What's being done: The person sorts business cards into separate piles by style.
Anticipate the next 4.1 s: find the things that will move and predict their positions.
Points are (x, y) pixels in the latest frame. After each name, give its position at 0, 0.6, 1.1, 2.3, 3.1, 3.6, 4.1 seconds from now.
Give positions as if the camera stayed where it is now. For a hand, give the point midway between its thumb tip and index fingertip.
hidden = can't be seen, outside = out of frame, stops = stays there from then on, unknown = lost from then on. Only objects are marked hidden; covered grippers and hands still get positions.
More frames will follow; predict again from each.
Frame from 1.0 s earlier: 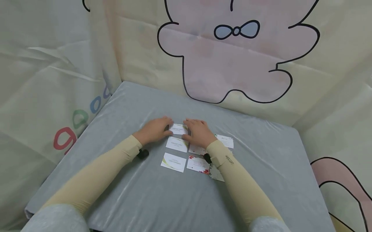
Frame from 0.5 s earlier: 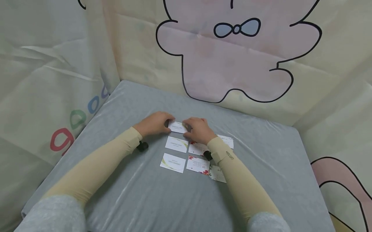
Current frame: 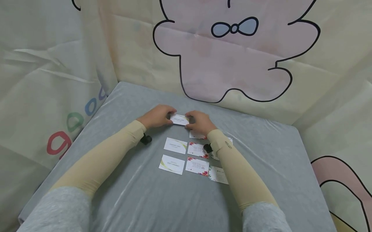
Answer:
white business card with yellow-green curves: (176, 146) (176, 146) (176, 146) (178, 131) (179, 120) stops
left hand: (176, 117) (176, 118) (171, 142) (173, 128) (176, 118) stops
right hand: (188, 120) (187, 121) (186, 141) (185, 131) (187, 120) stops

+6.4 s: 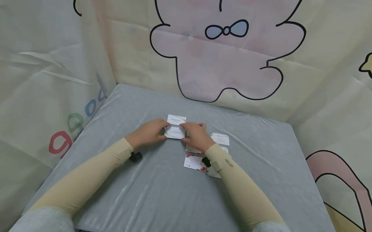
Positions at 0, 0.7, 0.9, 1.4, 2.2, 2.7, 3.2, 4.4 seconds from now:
white business card with yellow-green curves: (175, 132) (175, 119) (175, 120) (175, 120) (175, 120) (179, 118) stops
business card with red flowers: (192, 133) (192, 133) (192, 133) (192, 133) (192, 133) (192, 133) (199, 131) (199, 121)
left hand: (170, 132) (172, 118) (172, 118) (172, 116) (172, 117) (190, 128) (195, 129) (196, 121)
right hand: (182, 133) (183, 119) (184, 119) (183, 120) (184, 121) (200, 127) (206, 133) (205, 123)

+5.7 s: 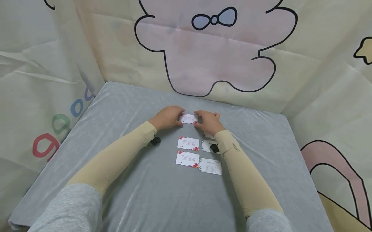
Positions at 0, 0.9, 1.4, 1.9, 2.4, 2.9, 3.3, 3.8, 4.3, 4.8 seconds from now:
business card with red flowers: (188, 144) (188, 143) (188, 142) (188, 130) (188, 118) stops
left hand: (186, 118) (186, 143) (185, 141) (185, 129) (185, 117) (186, 118) (185, 118) (185, 118) (186, 148) (183, 159)
right hand: (197, 119) (197, 145) (197, 144) (197, 131) (195, 118) (196, 119) (195, 118) (197, 119) (198, 152) (197, 162)

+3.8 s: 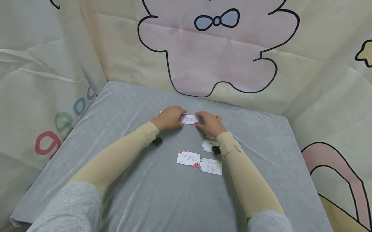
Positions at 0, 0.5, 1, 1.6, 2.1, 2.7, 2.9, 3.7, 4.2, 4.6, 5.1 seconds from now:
business card with red flowers: (188, 159) (188, 159) (189, 158) (189, 153) (190, 128) (191, 119) (190, 119) (190, 120) (194, 119) (198, 118) (198, 118)
business card with green leaves: (208, 137) (208, 137) (208, 137) (208, 137) (208, 137) (208, 137) (208, 137) (208, 137) (208, 137) (231, 136) (226, 133)
left hand: (187, 118) (187, 148) (185, 159) (185, 151) (186, 126) (188, 117) (188, 117) (187, 118) (205, 126) (215, 133) (214, 131)
right hand: (198, 119) (199, 152) (198, 161) (198, 154) (198, 128) (198, 118) (197, 118) (197, 119) (216, 127) (226, 134) (224, 133)

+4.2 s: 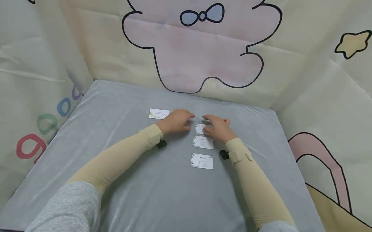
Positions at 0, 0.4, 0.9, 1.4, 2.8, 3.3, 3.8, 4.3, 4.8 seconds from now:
business card with green leaves: (202, 129) (212, 130) (210, 129) (207, 120) (203, 119) (203, 119) (203, 119) hidden hidden
business card with green leaves: (203, 142) (203, 142) (203, 142) (203, 142) (205, 143) (205, 142) (204, 133) (205, 120) (204, 120)
left hand: (194, 122) (205, 129) (204, 127) (201, 118) (203, 142) (202, 142) (202, 132) (201, 118) (201, 118)
right hand: (205, 122) (216, 129) (214, 128) (211, 120) (213, 144) (213, 143) (212, 134) (211, 120) (210, 120)

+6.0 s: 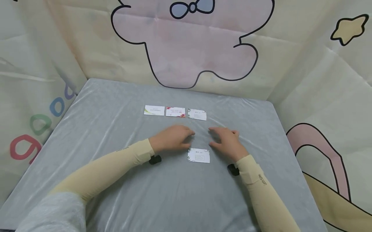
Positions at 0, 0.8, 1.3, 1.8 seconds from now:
business card with green leaves: (199, 155) (200, 156) (198, 145) (199, 120)
left hand: (195, 139) (194, 157) (193, 145) (193, 119)
right hand: (212, 136) (208, 158) (207, 147) (206, 121)

